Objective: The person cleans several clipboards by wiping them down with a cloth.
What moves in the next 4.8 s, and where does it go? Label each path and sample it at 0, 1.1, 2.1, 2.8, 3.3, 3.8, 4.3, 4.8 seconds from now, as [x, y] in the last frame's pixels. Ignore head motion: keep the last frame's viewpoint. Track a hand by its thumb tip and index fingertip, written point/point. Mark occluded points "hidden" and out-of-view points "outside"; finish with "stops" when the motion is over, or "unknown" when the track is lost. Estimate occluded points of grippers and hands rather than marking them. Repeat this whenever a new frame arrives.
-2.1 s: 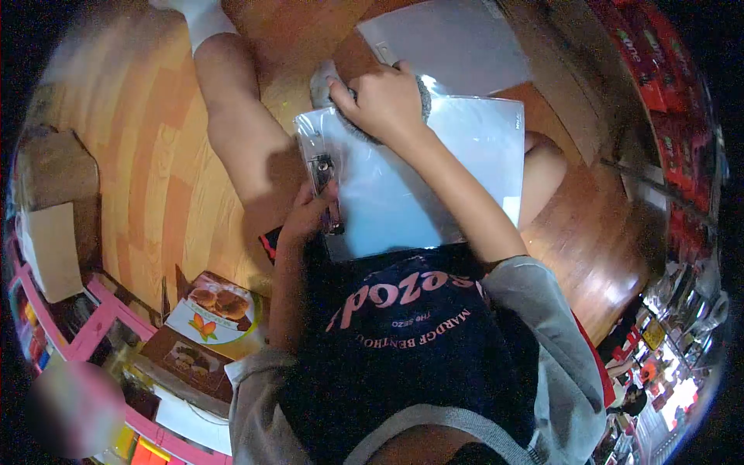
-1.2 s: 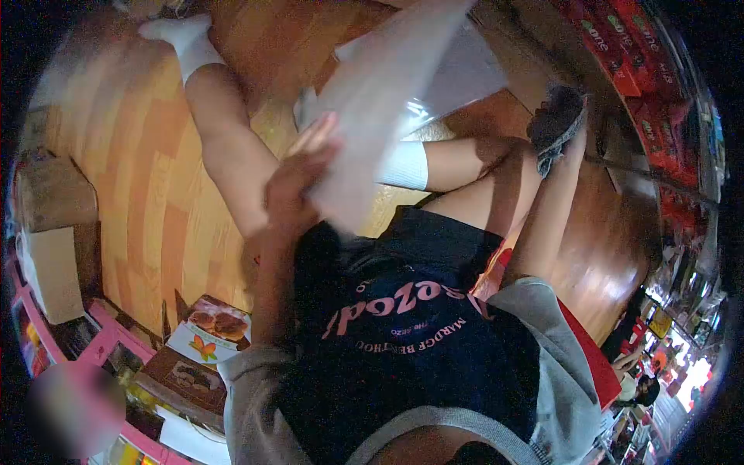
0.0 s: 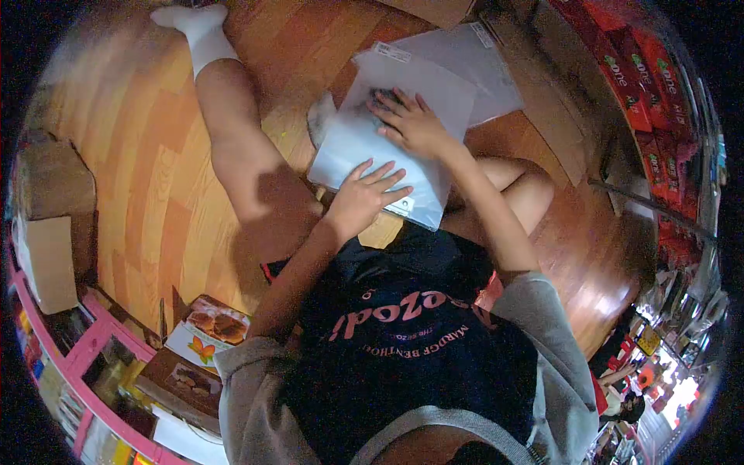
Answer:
gray cloth: [389, 107] [446, 83] [414, 149] [382, 125] [399, 152] [419, 166] [515, 129] [497, 131]
translucent plastic clipboard: [395, 134] [391, 132] [397, 131] [398, 130] [399, 129] [399, 128] [399, 108] [388, 82]
left hand: [384, 200]/[409, 189] [383, 201]/[412, 187] [378, 198]/[399, 183] [377, 194]/[410, 172] [381, 195]/[413, 173] [379, 197]/[401, 176] [364, 178]/[373, 150] [323, 122]/[327, 119]
right hand: [381, 133]/[370, 106] [425, 90]/[436, 68] [406, 169]/[395, 146] [365, 148]/[355, 126] [398, 186]/[378, 177] [432, 188]/[411, 180] [526, 116]/[527, 107] [513, 117]/[512, 107]

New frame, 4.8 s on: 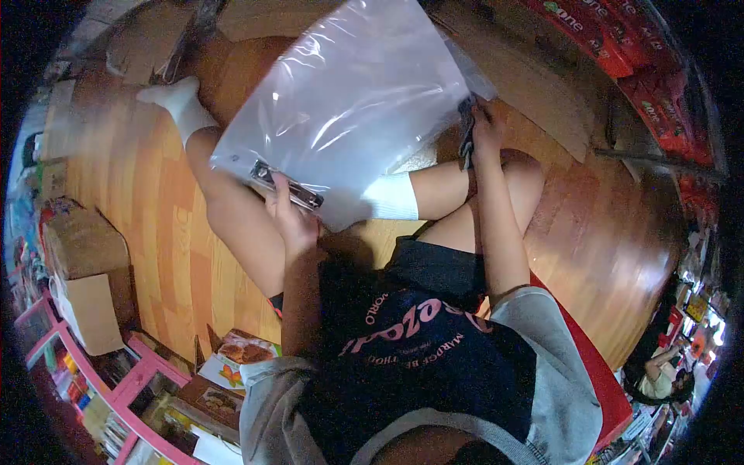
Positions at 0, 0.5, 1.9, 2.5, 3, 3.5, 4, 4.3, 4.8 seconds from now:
gray cloth: [466, 128] [492, 130] [440, 128] [372, 164] [371, 160] [370, 161] [357, 159] [349, 158] [302, 171]
translucent plastic clipboard: [349, 110] [397, 120] [409, 86] [391, 87] stops
translucent plastic clipboard: hidden hidden hidden hidden hidden hidden [352, 235] [362, 201] [320, 203]
left hand: [273, 176]/[282, 169] [319, 141]/[328, 140] [364, 135]/[351, 119] [338, 146]/[371, 136] [335, 144]/[367, 131] [325, 144]/[362, 125] [256, 147]/[281, 118] [299, 157]/[329, 136] [281, 157]/[306, 134]
right hand: [478, 108]/[475, 98] [507, 113]/[504, 103] [468, 102]/[441, 101] unknown

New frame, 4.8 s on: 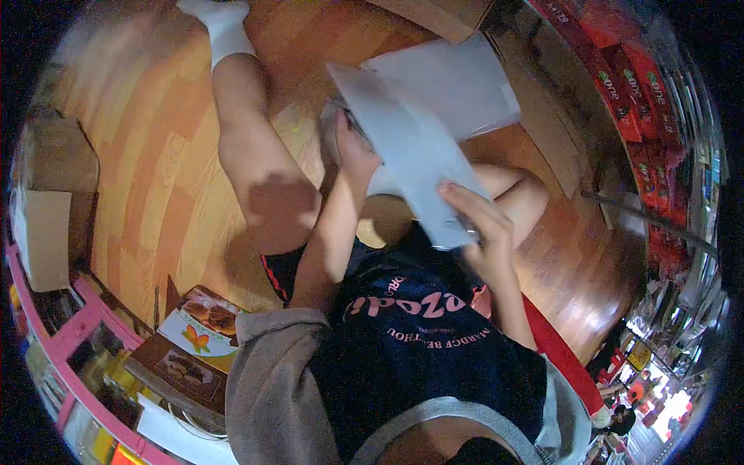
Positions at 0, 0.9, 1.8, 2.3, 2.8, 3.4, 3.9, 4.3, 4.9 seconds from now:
gray cloth: [352, 126] [352, 99] [443, 136] [488, 188] [479, 211] [470, 216] [370, 117] [340, 134] [353, 101]
translucent plastic clipboard: [407, 153] [429, 161] [413, 166] [411, 166] [406, 167] [428, 153] [434, 165] [437, 160] [439, 151]
left hand: [338, 105]/[369, 93] [345, 98]/[334, 86] [446, 139]/[438, 109] [489, 192]/[503, 169] [475, 234]/[487, 207] [466, 234]/[474, 210] [383, 129]/[371, 112] [333, 119]/[331, 116] [358, 108]/[342, 97]
right hand: [462, 220]/[448, 192] [494, 191]/[485, 181] [465, 201]/[468, 184] [508, 196]/[488, 182] [509, 181]/[482, 176] [540, 175]/[505, 162] [543, 174]/[502, 160] [540, 175]/[505, 160] [510, 175]/[501, 167]

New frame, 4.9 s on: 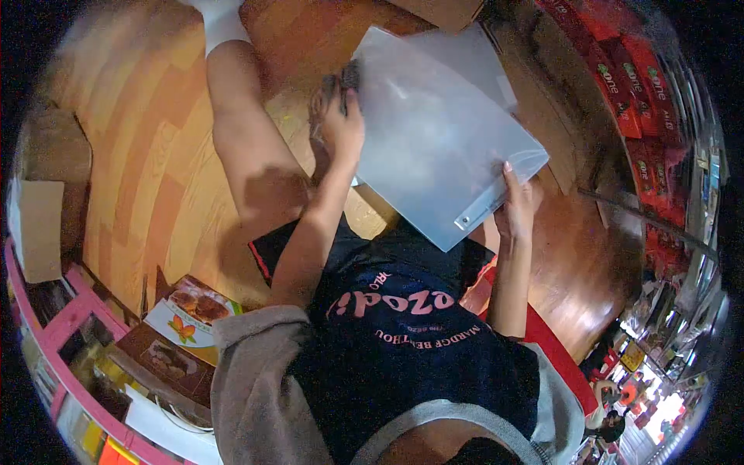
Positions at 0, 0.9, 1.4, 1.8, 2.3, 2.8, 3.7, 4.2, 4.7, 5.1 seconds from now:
gray cloth: [346, 87] [448, 114] [351, 75] [339, 77] [334, 106] [355, 121] [310, 149] [334, 161] [333, 116] [483, 217]
translucent plastic clipboard: [432, 137] [426, 134] [433, 135] [445, 121] [459, 125] [485, 105] [384, 118] [423, 147] hidden hidden
left hand: [351, 94]/[336, 83] [451, 136]/[453, 107] [359, 88]/[345, 72] [341, 58]/[330, 53] [344, 78]/[334, 72] [340, 84]/[359, 89] [318, 95]/[332, 95] [350, 99]/[371, 105] [349, 89]/[343, 91] [504, 234]/[513, 206]
right hand: [506, 163]/[496, 156] [502, 160]/[494, 156] [505, 160]/[494, 158] [523, 174]/[512, 165] [549, 175]/[540, 164] [523, 182]/[525, 164] [501, 160]/[506, 140] unknown

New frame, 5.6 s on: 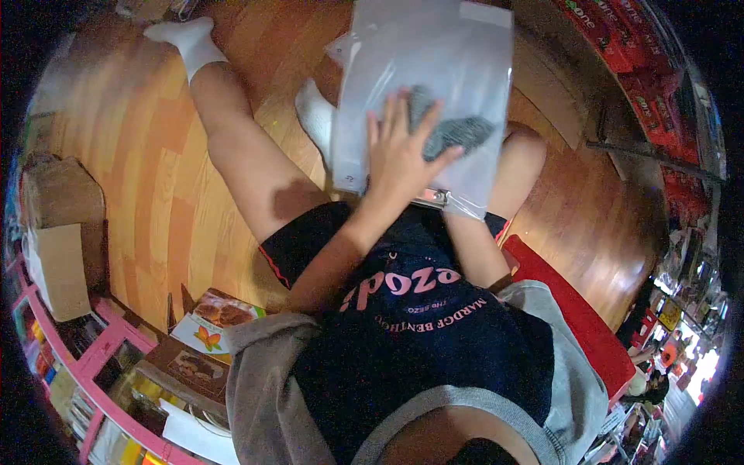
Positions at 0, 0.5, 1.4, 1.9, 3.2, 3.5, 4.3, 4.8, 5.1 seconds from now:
gray cloth: [436, 130] [439, 141] [456, 144] [439, 75] [384, 10] [352, 52] [395, 54] [461, 186] [445, 133]
translucent plastic clipboard: hidden hidden hidden hidden [403, 140] [413, 137] [415, 144] [414, 121] [449, 111]
left hand: [462, 154]/[445, 105] [452, 155]/[445, 120] [469, 169]/[473, 119] [468, 95]/[450, 49] [411, 19]/outside [375, 62]/[350, 44] [417, 67]/[397, 40] [477, 200]/[484, 161] [468, 160]/[465, 115]

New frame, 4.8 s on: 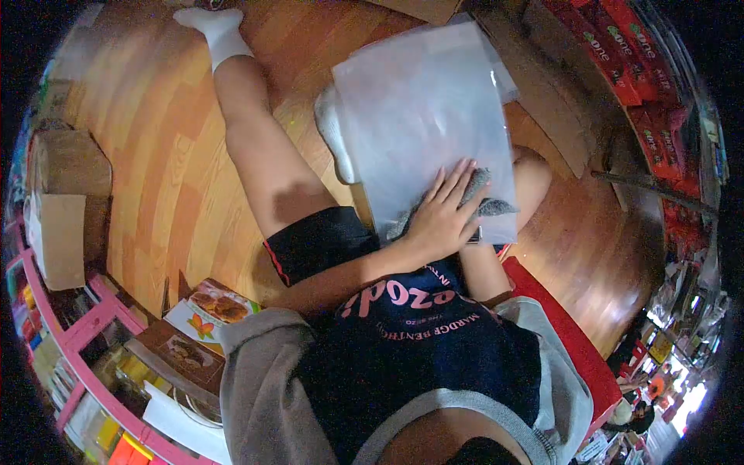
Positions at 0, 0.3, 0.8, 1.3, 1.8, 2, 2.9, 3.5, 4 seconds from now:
gray cloth: [465, 203] [455, 152] [449, 181] [386, 93] [348, 107] [318, 123] [340, 150] stops
translucent plastic clipboard: [427, 137] [461, 131] [472, 139] hidden hidden hidden [534, 119] [500, 62] [435, 72]
left hand: [479, 218]/[489, 182] [474, 179]/[475, 136] [461, 198]/[466, 156] [413, 107]/[378, 65] [364, 90]/[348, 80] [330, 108]/[325, 100] [347, 125]/[349, 125] stops

